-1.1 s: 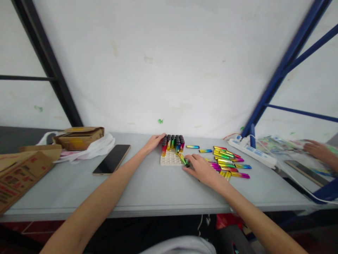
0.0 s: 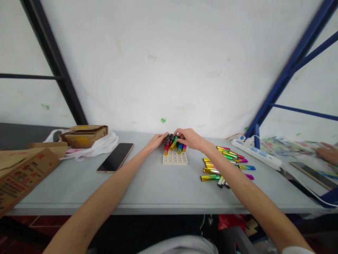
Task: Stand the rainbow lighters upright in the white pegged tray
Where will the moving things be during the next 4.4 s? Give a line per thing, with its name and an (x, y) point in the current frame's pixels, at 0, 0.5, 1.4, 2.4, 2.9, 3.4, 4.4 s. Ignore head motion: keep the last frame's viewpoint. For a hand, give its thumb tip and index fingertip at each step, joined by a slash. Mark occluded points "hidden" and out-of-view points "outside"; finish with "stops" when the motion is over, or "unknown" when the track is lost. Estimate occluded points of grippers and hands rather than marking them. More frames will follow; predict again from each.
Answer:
right hand: (178, 140)/(174, 136) (173, 142)/(170, 140) (176, 143)/(172, 137) (171, 141)/(173, 139) (168, 142)/(175, 139) (170, 142)/(172, 141) (177, 164)/(177, 160)

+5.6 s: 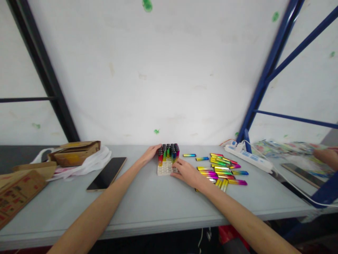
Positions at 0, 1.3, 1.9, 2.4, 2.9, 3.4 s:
silver and gold lighter: hidden hidden hidden (213, 164) (196, 150) (175, 149)
right hand: (172, 175)/(173, 170) (181, 158)/(181, 159) (224, 149)/(224, 154) (209, 168)/(207, 166) (200, 149)/(199, 149) (177, 144)/(175, 149)

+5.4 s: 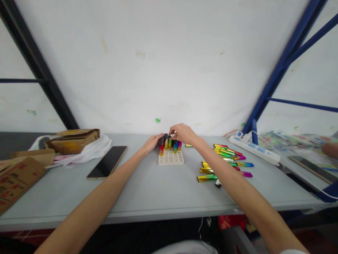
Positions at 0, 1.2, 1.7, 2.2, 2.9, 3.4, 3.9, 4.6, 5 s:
silver and gold lighter: (173, 135) (175, 145) (173, 149) (175, 149) (174, 153) (171, 147) (167, 147) stops
right hand: (172, 138)/(171, 136) (170, 142)/(167, 146) (170, 147)/(177, 156) (171, 146)/(177, 154) (170, 145)/(173, 150) (169, 147)/(168, 144) (166, 147)/(167, 146) (186, 138)/(184, 134) (220, 149)/(217, 144)

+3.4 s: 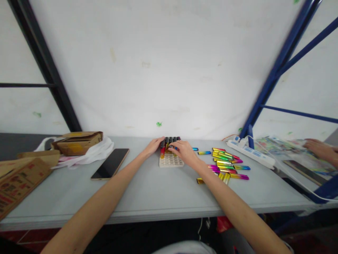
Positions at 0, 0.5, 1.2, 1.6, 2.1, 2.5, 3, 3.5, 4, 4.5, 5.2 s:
blue and gold lighter: (194, 149) (194, 149) (194, 149) (194, 149) (192, 148) (191, 133) (187, 143) (183, 151) (185, 147) (177, 151) (176, 151)
right hand: (170, 149)/(169, 147) (167, 150)/(168, 149) (186, 141)/(184, 137) (219, 152)/(216, 148) (193, 149)/(191, 146) (191, 136)/(190, 134) (189, 136)/(184, 140) (181, 143)/(184, 153) (185, 140)/(179, 145) (178, 149)/(178, 149) (190, 145)/(188, 142)

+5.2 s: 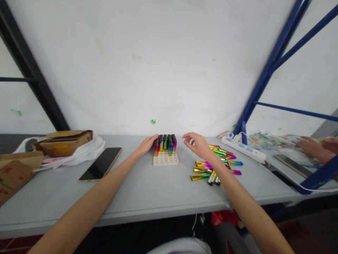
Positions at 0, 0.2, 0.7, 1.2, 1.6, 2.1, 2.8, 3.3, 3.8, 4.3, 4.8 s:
red and gold lighter: hidden hidden hidden hidden (229, 169) (212, 161) (205, 157) (192, 141) (170, 148) (171, 151) (171, 153)
right hand: (184, 142)/(182, 140) (211, 138)/(208, 135) (230, 151)/(227, 148) (239, 157)/(236, 157) (234, 172)/(231, 167) (214, 164)/(216, 163) (209, 161)/(208, 159) (198, 141)/(197, 142) (173, 138)/(173, 141) (164, 147)/(170, 157) (165, 151)/(170, 159)

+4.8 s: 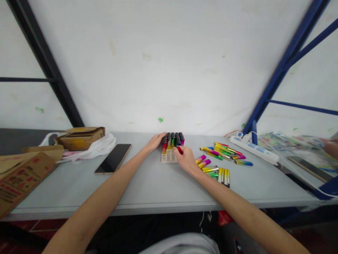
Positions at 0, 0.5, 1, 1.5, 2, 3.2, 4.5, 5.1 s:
red and gold lighter: (180, 150) (165, 148) stops
red and gold lighter: hidden hidden hidden hidden (233, 151) (206, 142) (176, 148) (169, 151)
right hand: (173, 148)/(178, 156) (165, 146)/(170, 150) (164, 151)/(167, 152) (167, 151)/(171, 153) (238, 139)/(238, 148) (207, 137)/(205, 141) (171, 146)/(173, 152) (165, 152)/(169, 154)

